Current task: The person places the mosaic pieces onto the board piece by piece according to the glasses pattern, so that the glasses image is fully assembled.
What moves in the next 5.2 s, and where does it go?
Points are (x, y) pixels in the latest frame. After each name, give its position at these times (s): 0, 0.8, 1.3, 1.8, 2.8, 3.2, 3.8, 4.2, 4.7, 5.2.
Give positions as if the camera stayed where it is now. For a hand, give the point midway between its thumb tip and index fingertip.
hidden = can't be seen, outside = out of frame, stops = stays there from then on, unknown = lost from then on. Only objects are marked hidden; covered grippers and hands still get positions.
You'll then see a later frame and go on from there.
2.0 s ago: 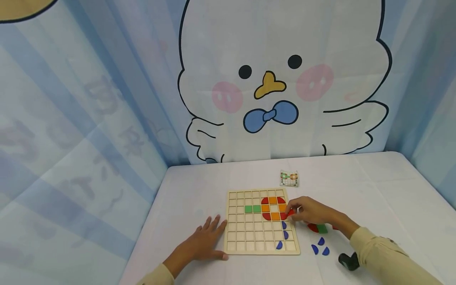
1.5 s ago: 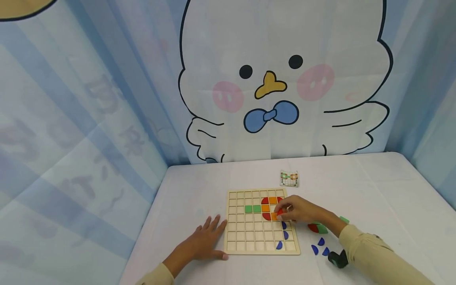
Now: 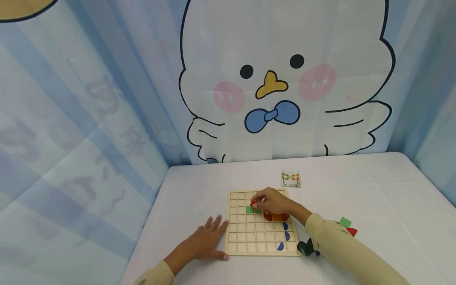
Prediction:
right hand: (253, 203) (250, 202) (249, 201) (250, 202) (251, 202) (260, 202) (295, 208) (311, 218) (313, 220) (315, 221)

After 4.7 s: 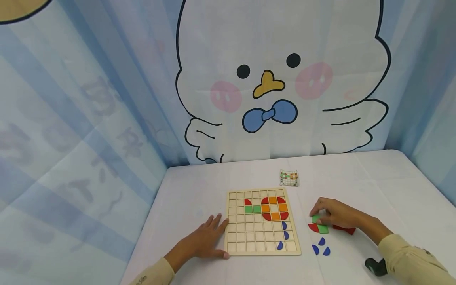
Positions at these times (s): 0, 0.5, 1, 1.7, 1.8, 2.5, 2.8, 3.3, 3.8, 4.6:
green square tile: (316, 219) (318, 219) (316, 216) (300, 206) (296, 205) (266, 196) (256, 196) (246, 201) (240, 202) (240, 203)
right hand: (312, 219) (314, 220) (312, 217) (298, 206) (294, 204) (267, 196) (258, 196) (246, 199) (242, 201) (240, 203)

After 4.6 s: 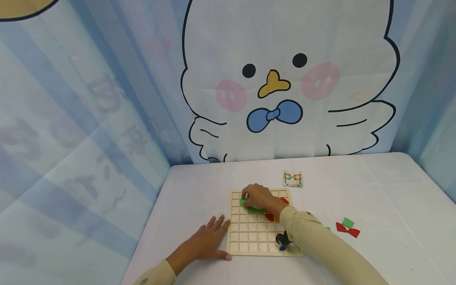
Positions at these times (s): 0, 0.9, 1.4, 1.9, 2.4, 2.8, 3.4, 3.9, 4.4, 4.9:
red quarter-circle tile: (354, 233) (354, 233) (354, 233) (353, 231) (357, 233) (348, 229) (313, 215) (287, 213) (268, 210) (253, 207)
right hand: (243, 202) (281, 208) (333, 223) (352, 231) (354, 234) (346, 232) (309, 217) (285, 214) (268, 209) (255, 206)

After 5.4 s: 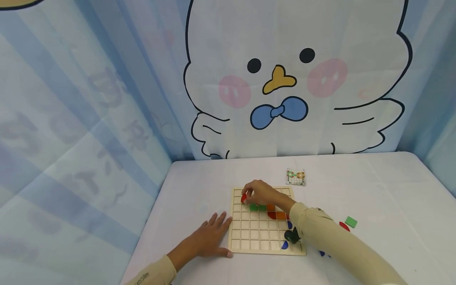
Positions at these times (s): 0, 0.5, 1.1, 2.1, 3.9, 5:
right hand: (245, 198) (240, 198) (239, 200) (247, 198) (348, 222) (342, 218)

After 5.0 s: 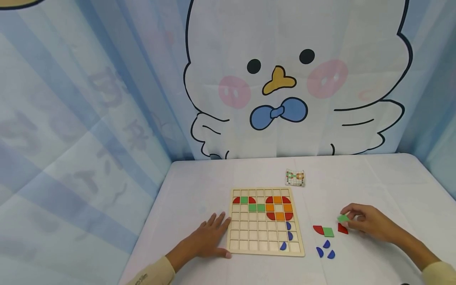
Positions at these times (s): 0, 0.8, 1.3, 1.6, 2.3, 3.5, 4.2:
green square tile: (343, 219) (297, 212) (270, 209) (255, 208) (239, 208) stops
right hand: (340, 219) (298, 211) (272, 208) (258, 207) (240, 207) (238, 208) (274, 206)

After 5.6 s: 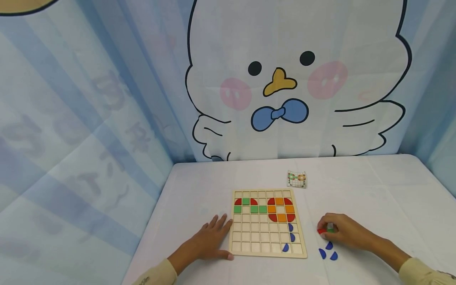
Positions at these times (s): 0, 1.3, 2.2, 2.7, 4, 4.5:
red quarter-circle tile: (321, 231) (286, 223) (259, 218) (247, 216) (237, 217) (238, 217)
right hand: (318, 234) (284, 225) (260, 220) (248, 217) (241, 217) (241, 217)

